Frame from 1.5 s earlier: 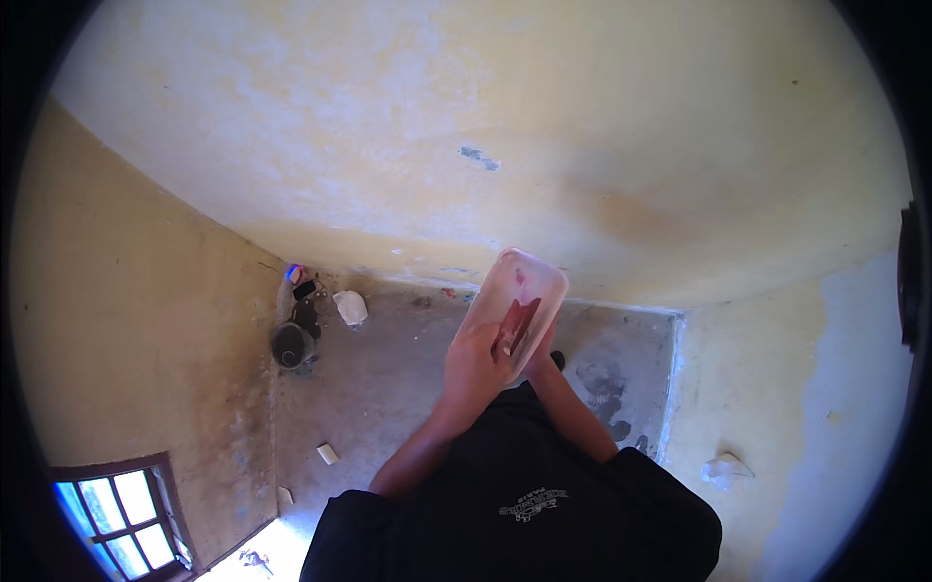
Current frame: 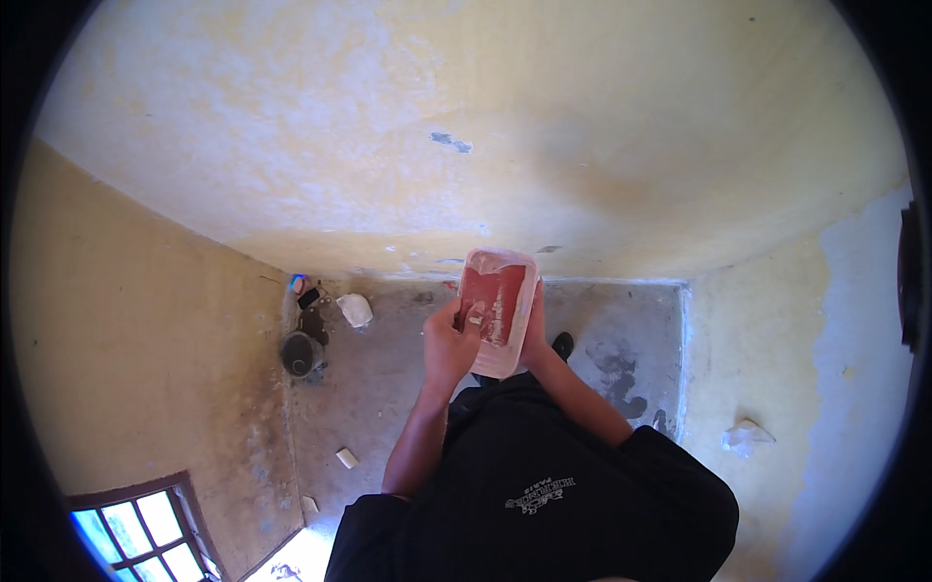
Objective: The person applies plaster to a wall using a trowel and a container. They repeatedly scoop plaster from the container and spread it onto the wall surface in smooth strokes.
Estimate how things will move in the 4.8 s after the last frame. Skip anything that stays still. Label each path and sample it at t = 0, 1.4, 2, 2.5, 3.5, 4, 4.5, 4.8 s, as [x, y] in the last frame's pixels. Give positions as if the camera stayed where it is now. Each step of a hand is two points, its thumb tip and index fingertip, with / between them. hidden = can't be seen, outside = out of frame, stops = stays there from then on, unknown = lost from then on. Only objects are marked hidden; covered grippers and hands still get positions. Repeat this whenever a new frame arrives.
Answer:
pink rectangular plaster container: [495, 311] [585, 289] [632, 289] [649, 295] [652, 294] [660, 305] [655, 267] [652, 271]
right hand: [540, 279]/[492, 272] [635, 265]/[599, 244] [680, 270]/[648, 249] [691, 288]/[662, 260] [694, 282]/[666, 258] [699, 278]/[666, 280] [680, 264]/[657, 269] [678, 259]/[653, 262]

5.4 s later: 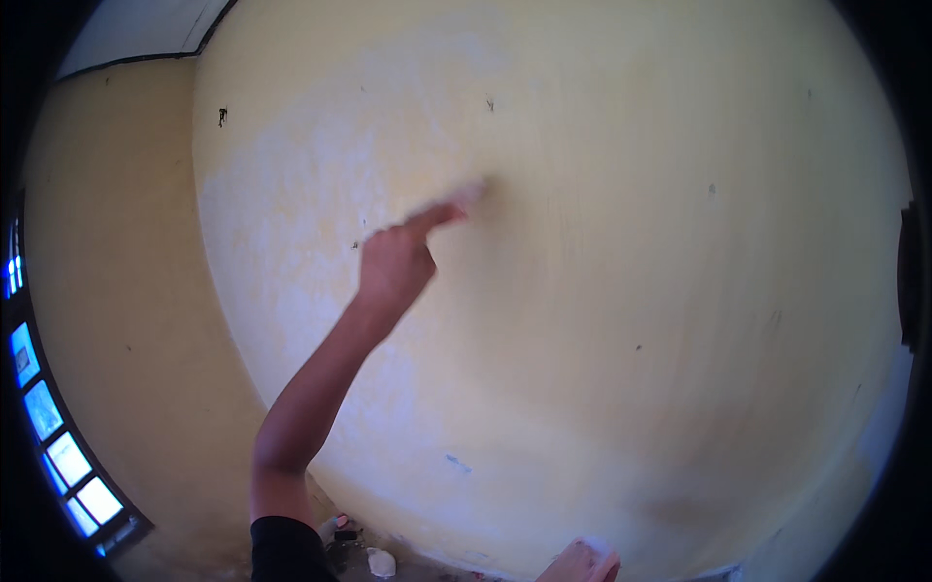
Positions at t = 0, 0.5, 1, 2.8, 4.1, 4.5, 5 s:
red plastic plaster scraper: [454, 204] [454, 203] [443, 120] [476, 259] [466, 247] [369, 116] [415, 113]
pink rectangular plaster container: [578, 567] outside outside outside outside outside outside
left hand: [417, 236]/[452, 205] [441, 246]/[464, 205] [427, 157]/[454, 126] [454, 285]/[463, 235] [431, 276]/[452, 232] [373, 146]/[381, 122] [421, 160]/[417, 119]
right hand: [618, 551]/[585, 550] [622, 563]/[586, 555] [635, 568]/[604, 554] [605, 580]/[601, 559] [629, 577]/[606, 559] [637, 576]/[611, 558] [647, 580]/[624, 561]

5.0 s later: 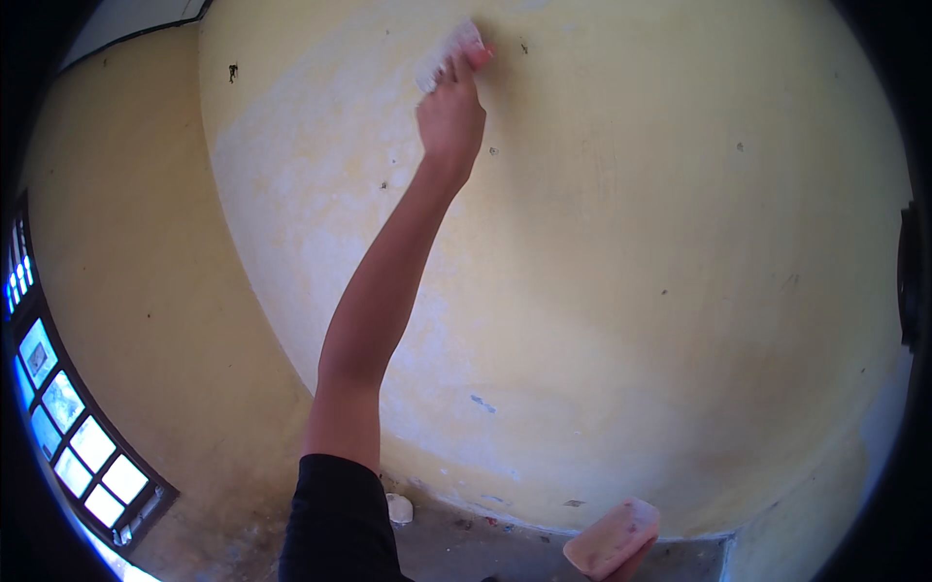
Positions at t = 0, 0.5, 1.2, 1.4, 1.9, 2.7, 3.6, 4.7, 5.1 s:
red plastic plaster scraper: [457, 57] [420, 126] [355, 86] [412, 53] [443, 59] [364, 82] [458, 202] [446, 110] [408, 155]
pink rectangular plaster container: [613, 538] [612, 541] [620, 546] [629, 548] [632, 551] [606, 539] stops
left hand: [464, 102]/[460, 63] [409, 150]/[409, 138] [369, 95]/[357, 99] [424, 76]/[416, 60] [434, 86]/[449, 57] [375, 78]/[377, 90] [445, 222]/[453, 188] [446, 153]/[449, 123] [414, 164]/[413, 154]
right hand: [657, 532]/[637, 510] [662, 534]/[639, 513] [668, 547]/[651, 521] [676, 548]/[660, 520] [677, 546]/[664, 523] [654, 536]/[633, 513] stops

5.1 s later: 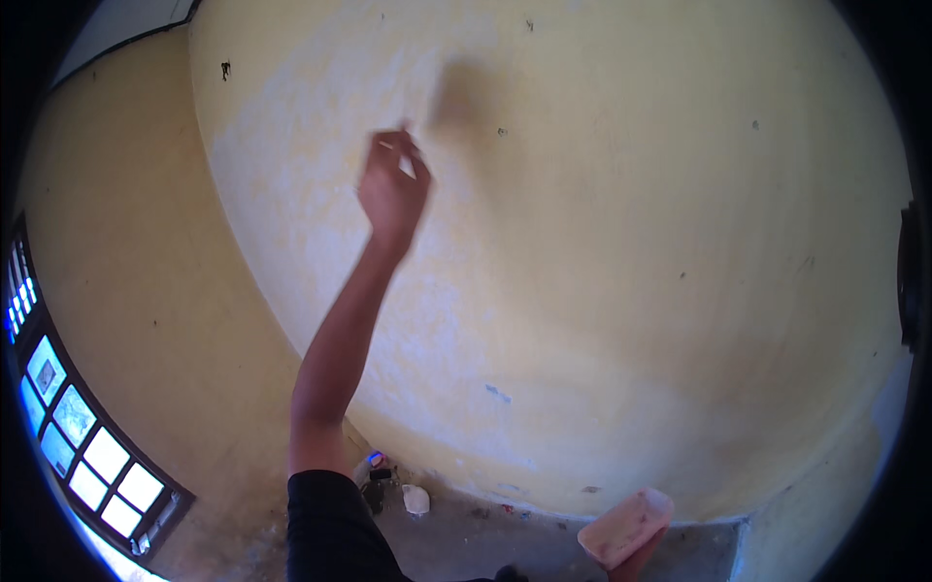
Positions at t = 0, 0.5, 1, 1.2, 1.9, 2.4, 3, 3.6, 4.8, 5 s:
red plastic plaster scraper: [402, 141] [511, 142] [515, 447] [522, 484] [528, 481] [545, 500] [553, 517] [554, 517] [553, 510] [561, 518]
pink rectangular plaster container: [626, 528] [626, 525] [575, 497] [561, 495] [538, 501] [562, 502] [559, 508] [562, 511] [569, 506] [569, 506]
left hand: [409, 151]/[407, 140] [493, 185]/[504, 154] [502, 454]/[499, 452] [512, 494]/[509, 490] [527, 503]/[533, 489] [529, 517]/[538, 504] [535, 530]/[538, 523] [537, 532]/[539, 526] [534, 525]/[538, 518] [541, 527]/[544, 520]
right hand: [671, 523]/[653, 500] [666, 518]/[652, 498] [623, 487]/[593, 470] [604, 484]/[572, 471] [582, 488]/[551, 473] [608, 493]/[576, 469] [608, 500]/[581, 478] stops

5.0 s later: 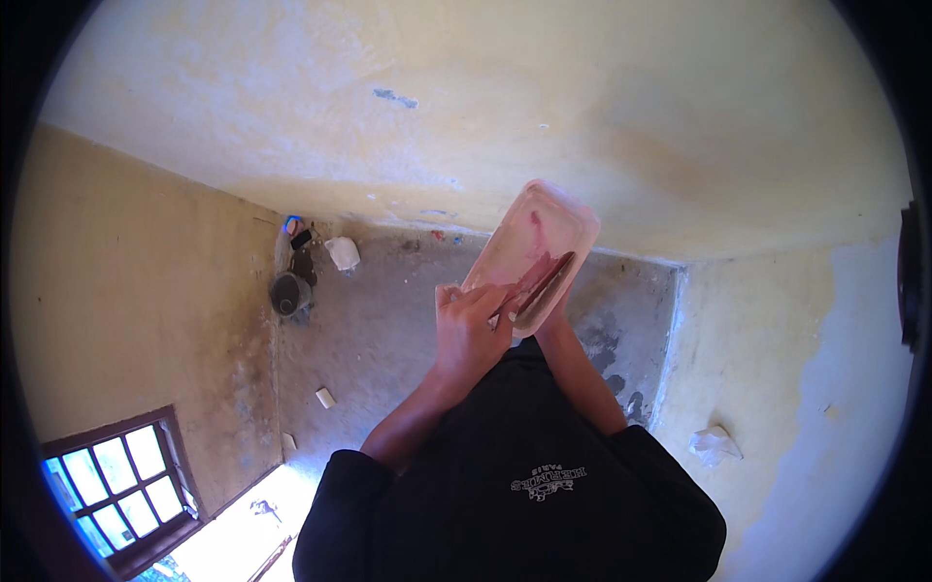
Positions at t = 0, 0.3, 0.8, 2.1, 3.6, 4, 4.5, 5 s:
red plastic plaster scraper: [534, 290] [525, 282] [523, 274] [498, 257] [507, 262] [486, 233] [526, 272] [510, 273]
pink rectangular plaster container: [533, 259] [531, 259] [534, 264] [517, 272] [514, 261] [510, 264] [512, 264] [515, 271]
left hand: [507, 307]/[511, 296] [498, 306]/[502, 297] [511, 300]/[511, 295] [485, 283]/[493, 268] [499, 280]/[506, 258] [487, 267]/[490, 243] [499, 294]/[516, 271] [491, 298]/[502, 276]
right hand: [583, 254]/[542, 223] [579, 250]/[534, 218] [576, 249]/[525, 219] [577, 253]/[523, 223] [577, 234]/[519, 212] [573, 236]/[515, 213] [575, 230]/[512, 210] [579, 237]/[512, 217]

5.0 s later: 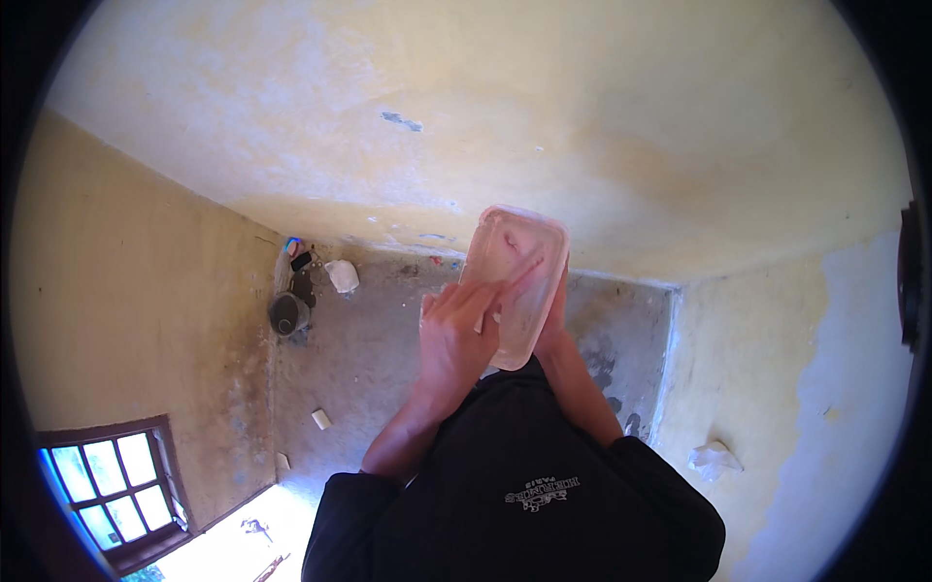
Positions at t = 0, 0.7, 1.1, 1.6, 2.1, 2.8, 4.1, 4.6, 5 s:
red plastic plaster scraper: [508, 284] [482, 264] [505, 299] [510, 284] [502, 273] [529, 295] outside outside hidden
pink rectangular plaster container: [513, 285] [516, 281] [524, 281] [536, 276] [535, 271] [519, 267] [567, 278] [627, 287] [654, 306]
left hand: [491, 308]/[501, 287] [475, 306]/[481, 283] [500, 327]/[507, 304] [498, 313]/[500, 298] [492, 303]/[497, 286] [508, 313]/[512, 300] outside outside unknown
right hand: [573, 252]/[510, 235] [579, 255]/[525, 231] [592, 265]/[547, 228] [586, 267]/[547, 238] [593, 258]/[547, 224] [586, 259]/[543, 228] [631, 276]/[601, 233] [677, 297]/[655, 256] [697, 316]/[680, 273]

